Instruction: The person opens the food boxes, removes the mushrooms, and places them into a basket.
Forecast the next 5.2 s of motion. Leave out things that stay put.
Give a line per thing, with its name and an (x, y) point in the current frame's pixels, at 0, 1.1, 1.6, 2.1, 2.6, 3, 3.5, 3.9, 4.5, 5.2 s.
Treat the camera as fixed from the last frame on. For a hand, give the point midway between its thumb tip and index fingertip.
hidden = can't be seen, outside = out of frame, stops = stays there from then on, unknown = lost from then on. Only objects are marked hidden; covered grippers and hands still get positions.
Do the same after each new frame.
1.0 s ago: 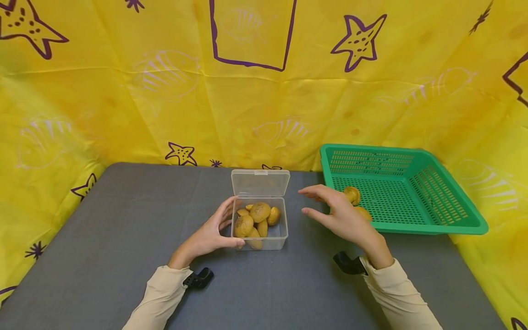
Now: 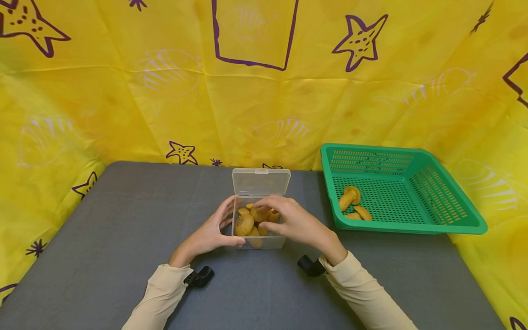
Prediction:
yellow-brown mushroom: (248, 228) (246, 228) (245, 227) (254, 217) (265, 214) (268, 217) (272, 214) (293, 205) (328, 195) (363, 196)
right hand: (253, 219) (238, 230) (238, 230) (247, 214) (256, 211) (259, 218) (267, 213) (288, 204) (326, 193) (363, 195)

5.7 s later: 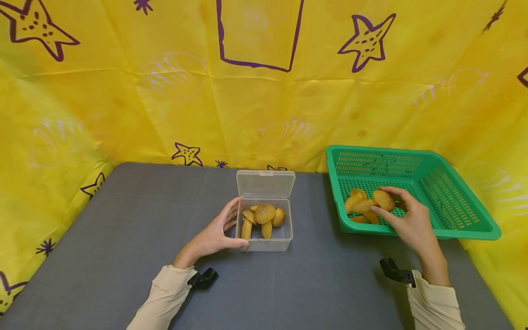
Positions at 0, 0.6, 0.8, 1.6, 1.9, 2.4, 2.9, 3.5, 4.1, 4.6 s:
right hand: (375, 200) (379, 202) (379, 202) (379, 201) (379, 201) (365, 201) (332, 212) (293, 223) (265, 224) (258, 224)

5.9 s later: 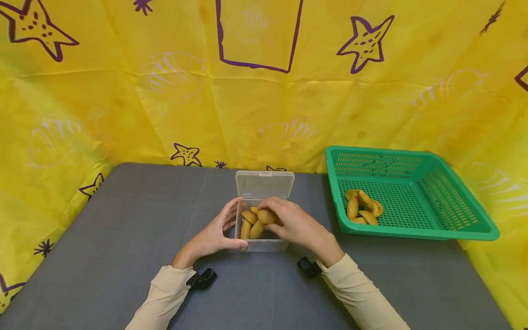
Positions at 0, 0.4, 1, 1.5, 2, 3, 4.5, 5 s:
yellow-brown mushroom: (262, 221) (276, 210) (308, 200) (329, 197) (355, 198) (381, 207) (392, 214) (398, 223)
right hand: (258, 220) (271, 209) (306, 199) (329, 196) (355, 197) (380, 204) (392, 207) (392, 206)

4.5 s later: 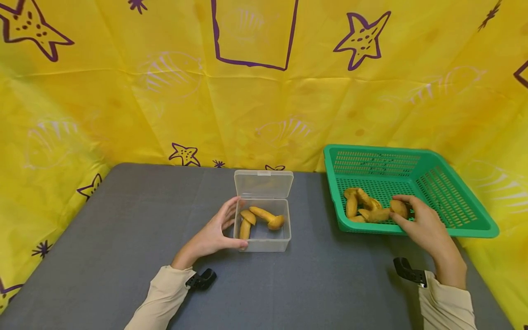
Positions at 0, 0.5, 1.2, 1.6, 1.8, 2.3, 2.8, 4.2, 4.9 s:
yellow-brown mushroom: (390, 212) (395, 221) stops
yellow-brown mushroom: (268, 217) (268, 217) (268, 217) (268, 217) (268, 217) (268, 217) (268, 217) (264, 215) (256, 220)
right hand: (391, 205) (391, 204) (366, 205) (338, 215) (323, 218) (290, 218) (271, 217) (257, 218) (250, 219)

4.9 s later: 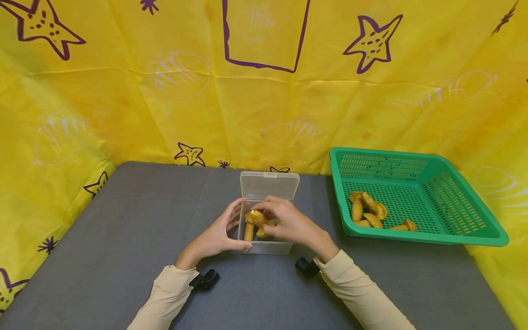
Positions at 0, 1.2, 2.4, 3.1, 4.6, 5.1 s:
yellow-brown mushroom: (262, 222) (278, 211) (358, 194) (381, 202) (390, 217) (390, 217)
right hand: (255, 220) (272, 214) (354, 196) (380, 205) (389, 208) (384, 205)

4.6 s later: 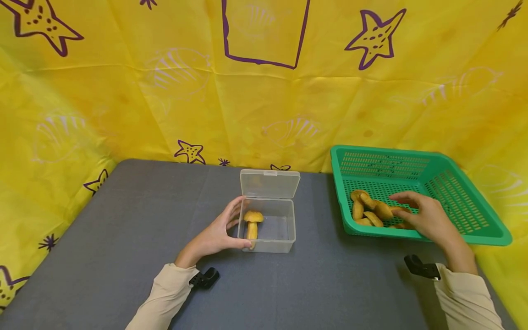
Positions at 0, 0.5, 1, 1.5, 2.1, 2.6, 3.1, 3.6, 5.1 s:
right hand: (391, 207) (385, 204) (359, 200) (321, 204) (284, 215) (265, 219) (252, 227) (248, 228) (251, 231)

